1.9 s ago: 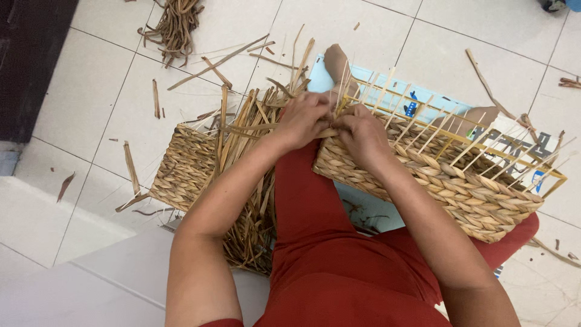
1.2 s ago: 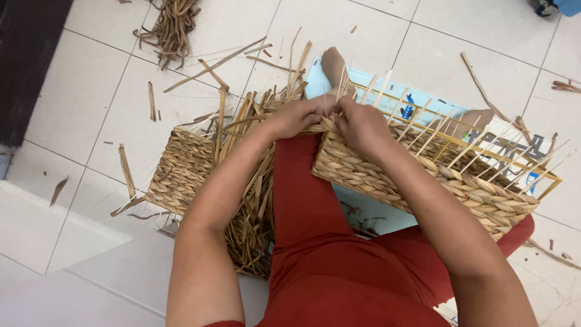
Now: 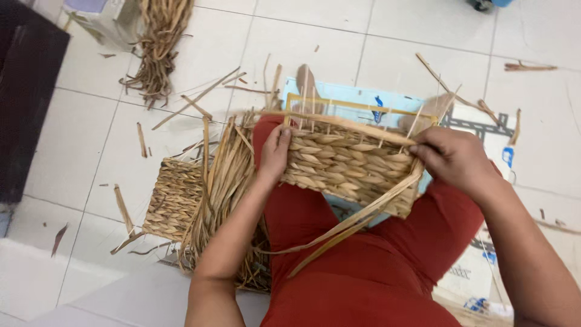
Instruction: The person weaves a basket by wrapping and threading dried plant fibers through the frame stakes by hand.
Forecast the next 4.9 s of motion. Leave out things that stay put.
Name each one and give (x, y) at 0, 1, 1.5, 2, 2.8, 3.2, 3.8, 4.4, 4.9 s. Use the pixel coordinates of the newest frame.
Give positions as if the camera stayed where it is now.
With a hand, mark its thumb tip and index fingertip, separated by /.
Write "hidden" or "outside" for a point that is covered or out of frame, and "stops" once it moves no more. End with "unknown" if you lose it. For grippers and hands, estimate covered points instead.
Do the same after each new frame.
left hand: (288, 130)/(291, 128) (402, 144)/(402, 147) (368, 153)/(367, 158) (360, 142)/(372, 137) (400, 146)/(394, 151) (383, 145)/(387, 138) (339, 179)/(352, 166) (358, 183)/(354, 159) (361, 145)/(360, 141)
right hand: (415, 151)/(415, 146) (413, 152)/(416, 149) (403, 143)/(403, 141) (404, 144)/(405, 145) (400, 159)/(401, 155) (392, 156)/(389, 147) (391, 145)/(390, 143) (391, 144)/(393, 144) (392, 144)/(395, 147)

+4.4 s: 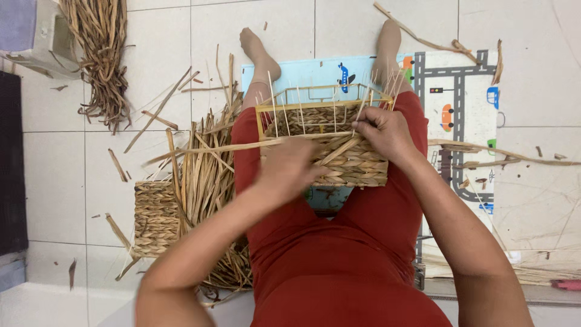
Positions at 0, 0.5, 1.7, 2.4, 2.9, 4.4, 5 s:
partly woven basket with yellow frame and stakes: (323, 143) (324, 144) (328, 141) (331, 142) (329, 143) (334, 149) (332, 158)
left hand: (324, 174)/(316, 150) (325, 132)/(323, 128) (351, 153)/(348, 149) (294, 152)/(305, 140) (307, 139)/(304, 130) (325, 125)/(327, 120) (327, 142)/(331, 144)
right hand: (355, 124)/(357, 124) (355, 125)/(359, 126) (345, 139)/(345, 133) (348, 129)/(347, 128) (347, 127)/(346, 126) (341, 142)/(342, 137) (340, 152)/(334, 142)

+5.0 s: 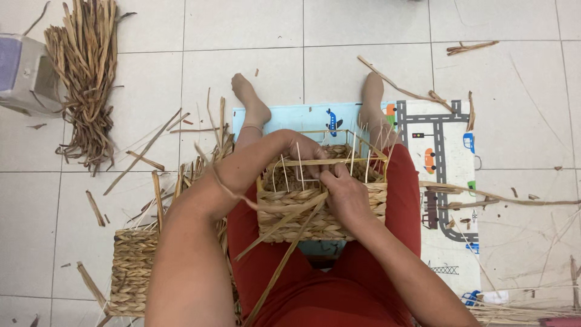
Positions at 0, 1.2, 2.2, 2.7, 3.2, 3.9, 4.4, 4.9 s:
partly woven basket with yellow frame and stakes: (322, 193) (321, 189) (326, 187) (332, 178) (333, 170) stops
left hand: (317, 176)/(321, 178) (289, 148)/(280, 141) (307, 105)/(294, 114) (307, 202)/(316, 187) (291, 197)/(288, 198) (307, 180)/(309, 164) (295, 166)/(294, 163) (316, 166)/(312, 166)
right hand: (331, 188)/(324, 179) (327, 186)/(333, 169) (316, 190)/(318, 187) (271, 264)/(261, 251) (334, 152)/(327, 140) (336, 152)/(331, 149) (319, 161)/(325, 162) (326, 163)/(322, 157)

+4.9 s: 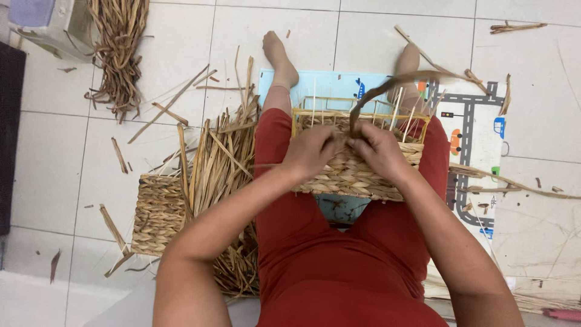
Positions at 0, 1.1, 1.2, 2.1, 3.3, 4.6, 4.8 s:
left hand: (338, 146)/(334, 145) (320, 162)/(321, 158) (332, 170)/(321, 150) (316, 135)/(313, 135) (301, 139)/(297, 132) (273, 146)/(274, 145) (220, 125)/(223, 123)
right hand: (349, 144)/(345, 137) (345, 133)/(347, 134) (343, 133)/(345, 133) (333, 138)/(338, 140) (320, 131)/(324, 127) (316, 131)/(317, 132) (317, 130)/(318, 130)

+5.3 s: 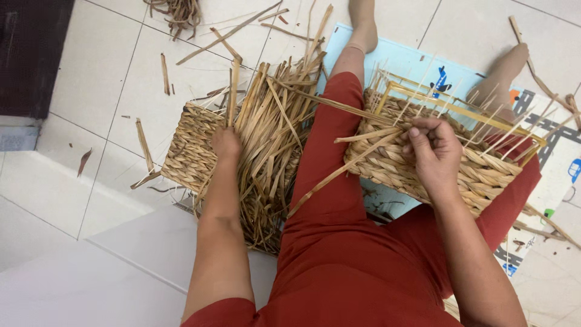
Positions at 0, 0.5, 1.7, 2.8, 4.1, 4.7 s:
partly woven basket with yellow frame and stakes: (440, 148) (440, 143) (448, 152) (445, 156) (439, 158) (446, 159)
long dried fiber strand: (230, 116) (230, 116) (270, 134) (289, 128) (284, 119) (290, 119)
left hand: (232, 133)/(230, 129) (227, 129)/(225, 126) (378, 133)/(385, 116) (388, 127)/(388, 123) (367, 122)/(365, 117) (369, 108)/(367, 105)
right hand: (414, 130)/(415, 124) (412, 135)/(409, 129) (388, 134)/(386, 129) (401, 133)/(397, 126) (395, 124)/(400, 121) (382, 122)/(386, 123)

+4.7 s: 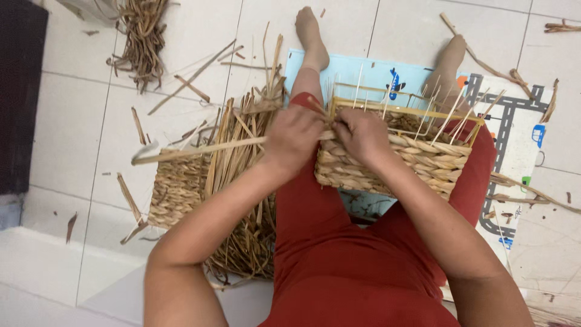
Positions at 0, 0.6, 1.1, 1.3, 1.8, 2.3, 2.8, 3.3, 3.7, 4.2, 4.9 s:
partly woven basket with yellow frame and stakes: (396, 149) (391, 147) (389, 147) (390, 146) (390, 149) (390, 149) (389, 150) (408, 150) (380, 156) (372, 141) (367, 136)
long dried fiber strand: (227, 145) (237, 144) (241, 149) (244, 146) (242, 151) (240, 157) (248, 130) (279, 86) (325, 120) (354, 158) (345, 120)
left hand: (315, 116)/(313, 114) (323, 114)/(329, 109) (323, 114)/(327, 111) (318, 114)/(318, 114) (294, 107)/(292, 102) (307, 152)/(305, 140) (312, 128)/(314, 127) (329, 151)/(326, 144) (300, 76)/(284, 70) (263, 109)/(262, 110) (343, 127)/(347, 117)
right hand: (333, 126)/(337, 126) (329, 129)/(331, 129) (338, 131)/(328, 112) (338, 132)/(332, 116) (336, 136)/(332, 116) (339, 130)/(328, 115) (327, 115)/(324, 108) (340, 123)/(346, 124) (437, 190)/(450, 186) (475, 176)/(481, 171) (459, 159)/(466, 155)

